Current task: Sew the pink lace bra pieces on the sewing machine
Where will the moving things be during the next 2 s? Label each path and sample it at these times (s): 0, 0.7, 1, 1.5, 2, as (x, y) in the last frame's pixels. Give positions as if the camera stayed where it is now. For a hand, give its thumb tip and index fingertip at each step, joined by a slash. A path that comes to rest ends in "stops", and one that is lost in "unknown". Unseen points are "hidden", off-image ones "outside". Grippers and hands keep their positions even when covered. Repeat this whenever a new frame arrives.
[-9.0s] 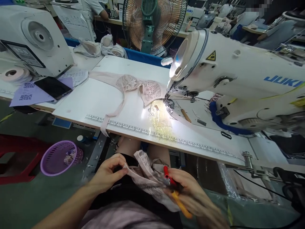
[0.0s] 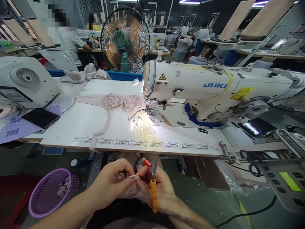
red and orange scissors: (152, 179) (161, 171) (158, 174) stops
pink lace bra: (132, 186) (140, 183) (138, 182) stops
left hand: (137, 179)/(130, 180) (135, 171)/(129, 170) (135, 169)/(130, 168) stops
right hand: (132, 183)/(137, 179) (150, 188)/(155, 171) (150, 193)/(161, 176) (151, 193)/(161, 177) (153, 190)/(161, 175)

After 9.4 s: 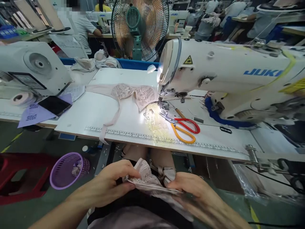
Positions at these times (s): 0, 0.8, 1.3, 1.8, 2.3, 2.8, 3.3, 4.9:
red and orange scissors: (180, 127) (180, 127) (180, 127) (180, 127) (180, 127) (180, 127) (180, 127) (175, 179)
pink lace bra: (150, 180) (154, 199) (156, 195) (157, 193) (162, 189) (159, 187) stops
left hand: (132, 182)/(140, 180) (138, 188)/(141, 178) (140, 180)/(135, 179) (146, 172)/(146, 175) (152, 172)/(152, 174) (155, 166)/(153, 174) (162, 165)/(154, 168) (155, 164)/(148, 166)
right hand: (172, 192)/(169, 196) (181, 211)/(169, 207) (178, 208)/(169, 202) (162, 191)/(158, 189) (158, 176)/(149, 179) (159, 171)/(152, 172) (158, 168)/(160, 165) (170, 193)/(174, 176)

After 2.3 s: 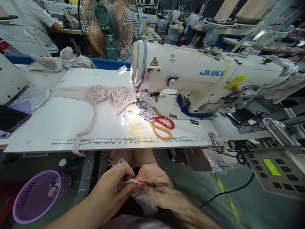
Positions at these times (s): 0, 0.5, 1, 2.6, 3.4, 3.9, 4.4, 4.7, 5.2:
red and orange scissors: (159, 125) (159, 125) (159, 125) (157, 178) (161, 172) (155, 179) stops
pink lace bra: (142, 196) (139, 194) (140, 194) (139, 192) (143, 189) stops
left hand: (132, 180)/(132, 182) (134, 172)/(133, 182) (141, 170)/(134, 174) (135, 170)/(128, 173) (130, 172)/(125, 177) (128, 171)/(124, 178) (132, 171)/(125, 176) (128, 171)/(123, 175) (129, 171)/(124, 175)
right hand: (137, 184)/(130, 188) (139, 176)/(133, 179) (139, 173)/(142, 168) (153, 194)/(156, 175) (151, 185)/(162, 174) (150, 186)/(153, 174) (149, 184)/(155, 175) (149, 186)/(156, 176) (150, 184)/(156, 178)

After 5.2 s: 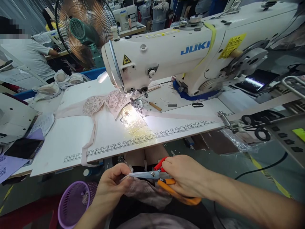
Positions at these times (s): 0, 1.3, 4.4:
red and orange scissors: (162, 177) (162, 119) (162, 119)
pink lace bra: (149, 193) (131, 176) (10, 149)
pink lace bra: (104, 104) (104, 104) (118, 162)
left hand: (133, 175)/(130, 180) (130, 185)/(134, 187) outside
right hand: (160, 184)/(166, 176) (134, 194)/(133, 183) (115, 176)/(139, 165)

